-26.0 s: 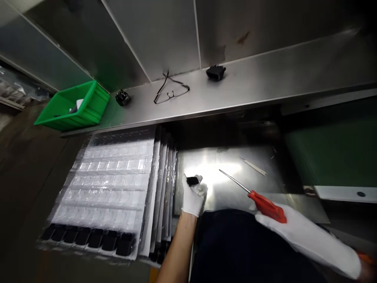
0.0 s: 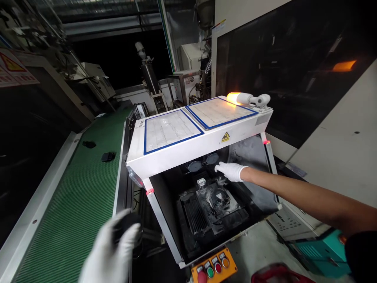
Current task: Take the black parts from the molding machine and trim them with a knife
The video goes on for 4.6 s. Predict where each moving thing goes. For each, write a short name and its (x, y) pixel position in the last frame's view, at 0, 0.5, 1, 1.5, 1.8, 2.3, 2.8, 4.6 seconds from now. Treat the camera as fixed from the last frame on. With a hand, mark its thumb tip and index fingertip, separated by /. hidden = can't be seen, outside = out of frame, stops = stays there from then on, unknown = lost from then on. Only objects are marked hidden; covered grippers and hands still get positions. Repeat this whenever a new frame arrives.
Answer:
right hand: (223, 177)/(217, 171) (221, 178)/(216, 169) (220, 177)/(216, 169) (220, 176)/(217, 169) (219, 175)/(218, 169) (219, 179)/(217, 167) outside/(214, 275) outside

